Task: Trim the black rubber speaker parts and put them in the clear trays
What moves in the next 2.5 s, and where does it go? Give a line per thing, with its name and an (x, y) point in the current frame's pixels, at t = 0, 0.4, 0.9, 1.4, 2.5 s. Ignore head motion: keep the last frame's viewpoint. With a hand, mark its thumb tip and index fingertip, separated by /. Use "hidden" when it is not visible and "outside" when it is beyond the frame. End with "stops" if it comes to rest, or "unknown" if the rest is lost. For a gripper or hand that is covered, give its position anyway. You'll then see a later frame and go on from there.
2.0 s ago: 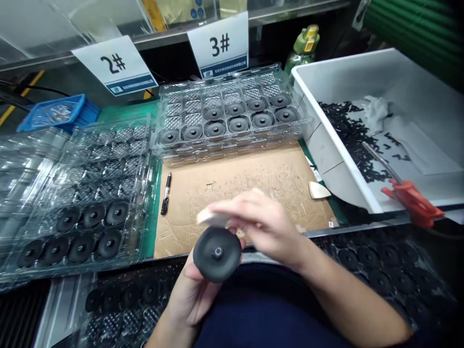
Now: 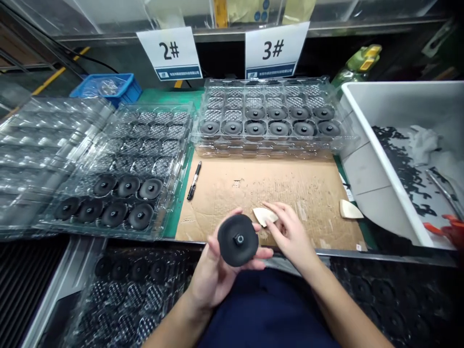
black rubber speaker disc: (238, 241) (244, 242) (244, 255) (274, 256) outside
left hand: (212, 238)/(239, 214) (253, 264)/(217, 214) (259, 282)/(238, 208) (279, 275)/(257, 212) (377, 319)/(374, 304)
right hand: (269, 222)/(263, 205) (268, 238)/(264, 224) (258, 266)/(255, 255) (297, 267)/(290, 258) outside

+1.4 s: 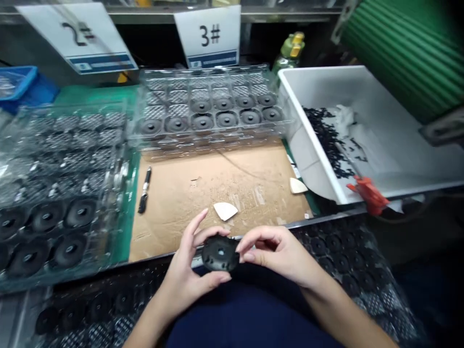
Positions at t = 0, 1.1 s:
black rubber speaker disc: (220, 254) (356, 317)
left hand: (226, 271)/(204, 213) (318, 275)/(318, 262)
right hand: (241, 258)/(236, 251) (361, 311)/(361, 309)

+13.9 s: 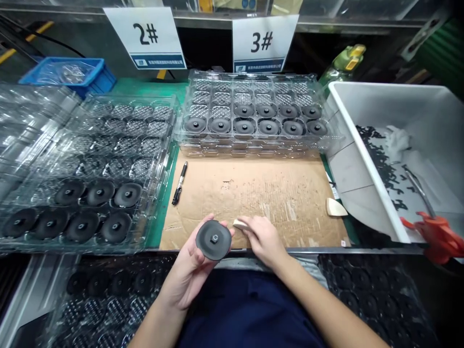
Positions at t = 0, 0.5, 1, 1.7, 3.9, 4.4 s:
white wedge-shaped sponge: (241, 224) (218, 211) (242, 250) (296, 243) (257, 221) (260, 256)
black rubber speaker disc: (214, 240) (223, 238) (262, 270) (290, 232) (254, 242) (251, 235)
left hand: (201, 248)/(212, 218) (228, 236)/(228, 213) (260, 260)/(258, 225) (290, 243)/(280, 218) (253, 248)/(247, 217) (260, 246)/(246, 214)
right hand: (247, 227)/(238, 218) (237, 242)/(220, 216) (289, 255)/(252, 256) (339, 272)/(324, 238) (270, 225)/(258, 217) (281, 265)/(259, 244)

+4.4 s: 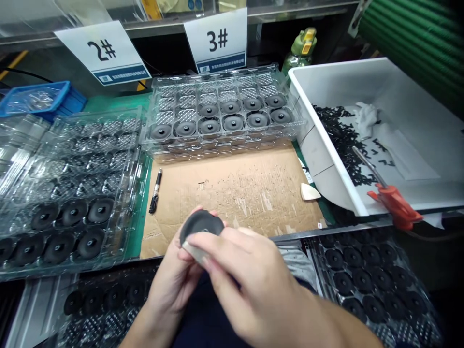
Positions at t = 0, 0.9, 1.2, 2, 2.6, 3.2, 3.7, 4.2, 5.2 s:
white wedge-shaped sponge: (196, 251) (240, 210) (246, 209) (178, 240) (181, 262) (260, 218) (177, 243) (209, 223) (233, 212)
black rubber speaker disc: (201, 232) (200, 239) (198, 239) (202, 226) (180, 236) (189, 243) (185, 241) (187, 244) (188, 247)
left hand: (206, 241)/(200, 212) (183, 248)/(203, 217) (172, 245)/(202, 218) (196, 236)/(199, 212) (178, 250)/(179, 211) (172, 245)/(189, 216) (182, 249)/(186, 220) (171, 243)/(190, 213) (162, 237)/(199, 222)
right hand: (206, 257)/(184, 240) (249, 210)/(242, 200) (243, 215)/(243, 200) (195, 252)/(172, 241) (183, 257)/(159, 249) (263, 217)/(261, 202) (183, 248)/(164, 240) (230, 229)/(211, 217) (242, 218)/(235, 206)

